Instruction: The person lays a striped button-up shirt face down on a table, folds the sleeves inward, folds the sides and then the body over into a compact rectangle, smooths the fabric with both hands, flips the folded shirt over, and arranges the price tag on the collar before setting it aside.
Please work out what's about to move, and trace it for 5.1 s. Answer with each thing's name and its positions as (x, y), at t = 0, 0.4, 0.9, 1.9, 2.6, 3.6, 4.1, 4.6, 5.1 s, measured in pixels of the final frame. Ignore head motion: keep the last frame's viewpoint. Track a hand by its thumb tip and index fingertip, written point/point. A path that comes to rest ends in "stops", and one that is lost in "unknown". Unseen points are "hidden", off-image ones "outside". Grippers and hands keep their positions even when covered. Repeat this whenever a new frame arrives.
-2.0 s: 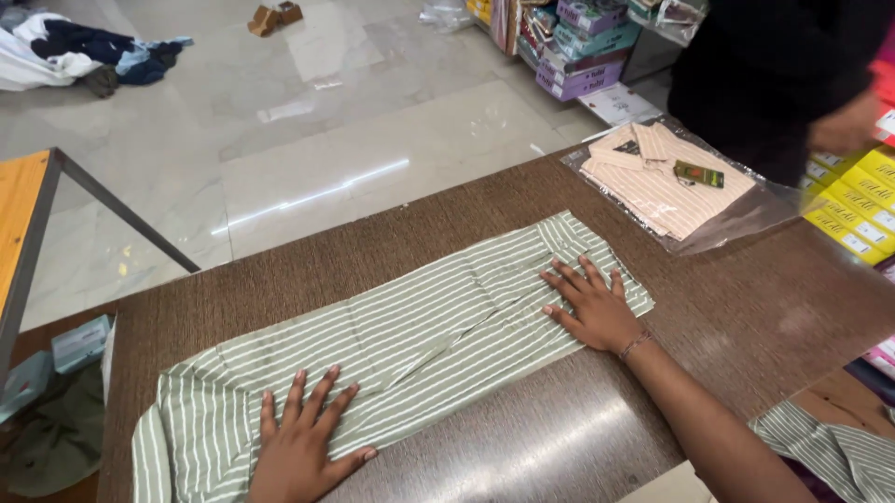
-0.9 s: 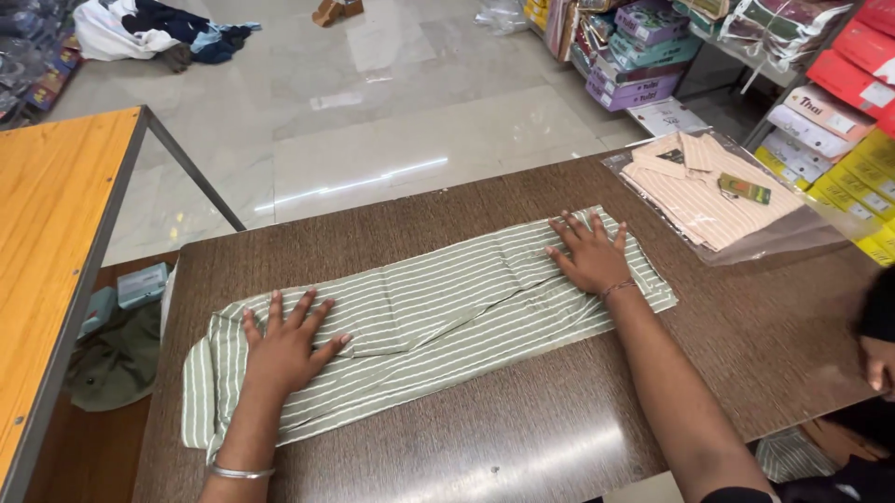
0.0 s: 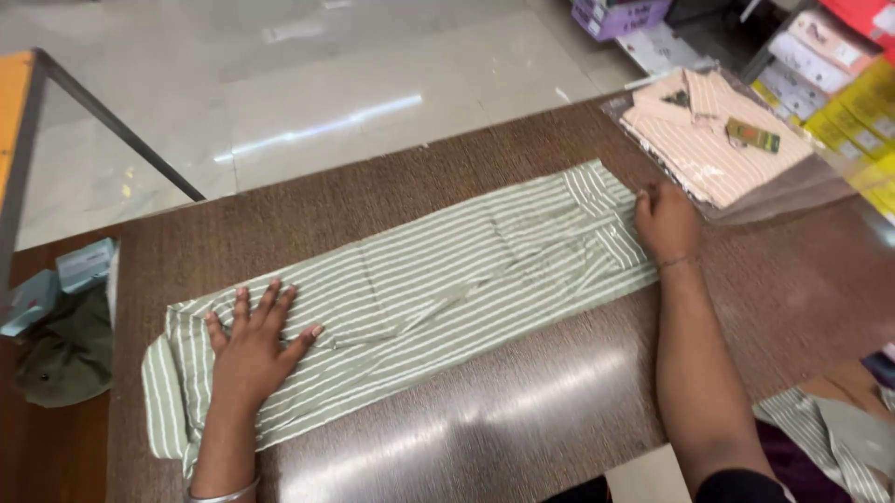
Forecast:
green and white striped shirt: (417, 296) (416, 299) (413, 296) (450, 315) (399, 320) (394, 316) stops
left hand: (317, 332)/(291, 289) (320, 333)/(293, 290) (318, 332)/(294, 290) (336, 339)/(309, 297) (328, 334)/(308, 298) (327, 332)/(303, 286) (288, 321)/(259, 284) (272, 320)/(244, 289) (247, 322)/(211, 300)
right hand: (638, 193)/(649, 191) (618, 193)/(646, 204) (598, 198)/(628, 204) (638, 152)/(681, 160) (436, 251)/(455, 236) (413, 268)/(406, 224) (451, 226)/(447, 182) (482, 234)/(489, 195) (518, 205)/(538, 175)

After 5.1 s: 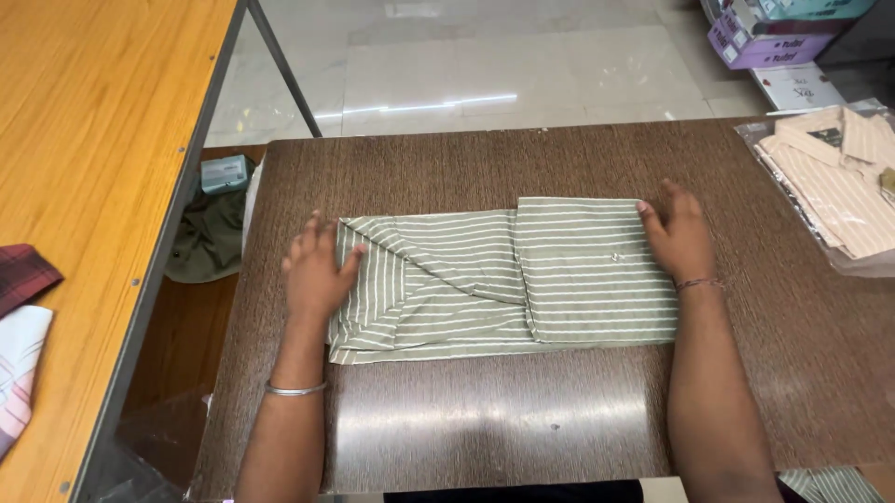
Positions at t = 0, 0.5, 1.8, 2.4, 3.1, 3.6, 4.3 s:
green and white striped shirt: (496, 282) (504, 285) (527, 266) stops
left hand: (367, 250)/(339, 225) (341, 253)/(314, 245) (356, 256)/(334, 237) (354, 249)/(343, 233) stops
right hand: (638, 206)/(664, 181) (653, 235)/(657, 251) (671, 225)/(684, 229) (683, 233)/(697, 238) (678, 233)/(688, 240) stops

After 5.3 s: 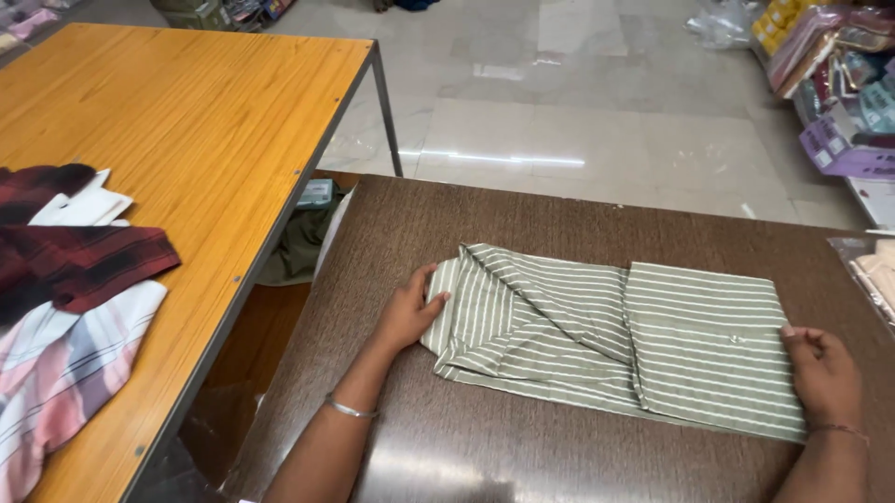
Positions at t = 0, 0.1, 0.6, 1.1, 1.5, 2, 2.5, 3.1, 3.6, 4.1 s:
left hand: (446, 294)/(432, 264) (445, 294)/(434, 264) (433, 276)/(419, 247) (412, 261)/(392, 235) (425, 269)/(401, 235) (456, 312)/(411, 226) outside/(707, 474) (632, 371)/(666, 343) (544, 214)/(487, 101) (403, 217)/(355, 144)
right hand: (780, 328)/(786, 339) (787, 323)/(794, 324) (786, 328)/(796, 313) (800, 326)/(869, 307) (788, 329)/(855, 298) (775, 331)/(867, 286) outside (722, 496)/outside outside unknown

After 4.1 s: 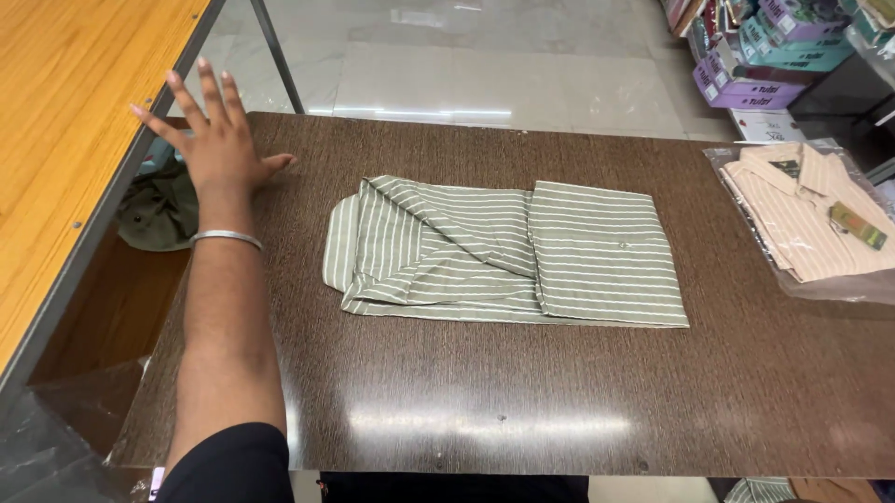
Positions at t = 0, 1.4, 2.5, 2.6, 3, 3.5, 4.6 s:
green and white striped shirt: (506, 254) (530, 266) (558, 261) (556, 258) (497, 258) (474, 256) (473, 258)
left hand: (294, 157)/(222, 67) (421, 281)/(404, 215) (426, 282)/(422, 226) (425, 284)/(421, 227) (423, 303)/(419, 235) (423, 306)/(414, 226) (410, 305)/(405, 221)

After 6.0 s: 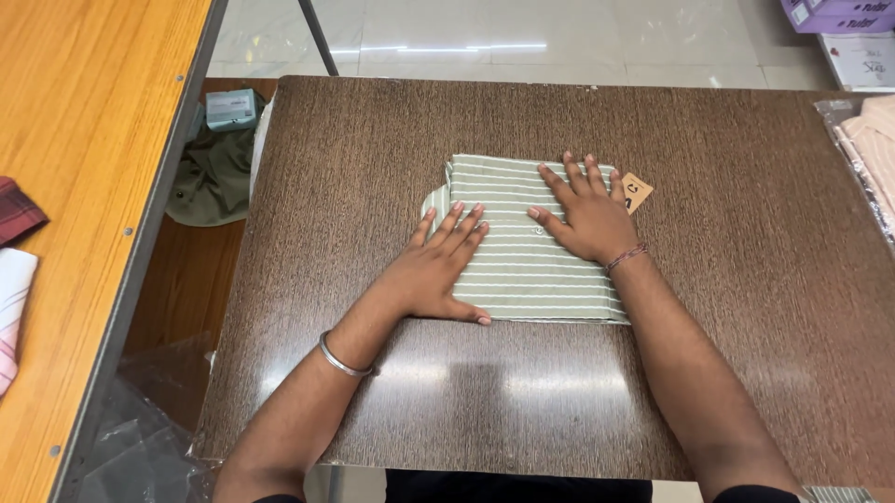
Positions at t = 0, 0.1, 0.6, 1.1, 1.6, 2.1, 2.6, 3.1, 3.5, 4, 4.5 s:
left hand: (485, 326)/(480, 223) (485, 327)/(480, 223) (526, 251)/(508, 188) (507, 200)/(485, 163) (507, 204)/(483, 167) stops

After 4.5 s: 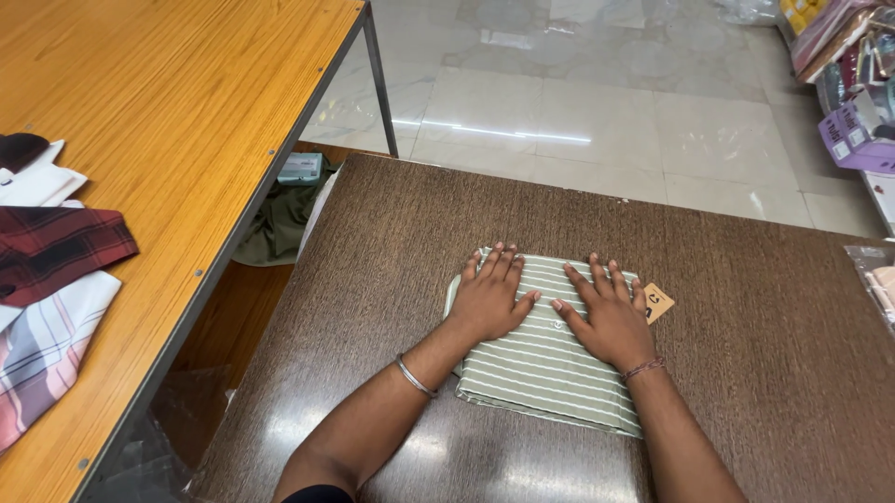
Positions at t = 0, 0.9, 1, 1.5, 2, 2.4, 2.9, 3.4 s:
green and white striped shirt: (545, 338) (545, 338) (545, 338) (545, 338) (545, 338) (545, 338) (545, 338) (561, 318)
left hand: (534, 293)/(516, 255) (533, 294)/(516, 257) (533, 295)/(516, 258) (533, 295)/(516, 258) (534, 295)/(516, 259) (534, 295)/(516, 259) (533, 292)/(516, 256) (525, 276)/(522, 245)
right hand: (555, 305)/(568, 264) (555, 307)/(567, 267) (555, 306)/(568, 267) (555, 307)/(567, 268) (555, 306)/(568, 268) (555, 306)/(568, 268) (559, 303)/(571, 265) (600, 284)/(613, 253)

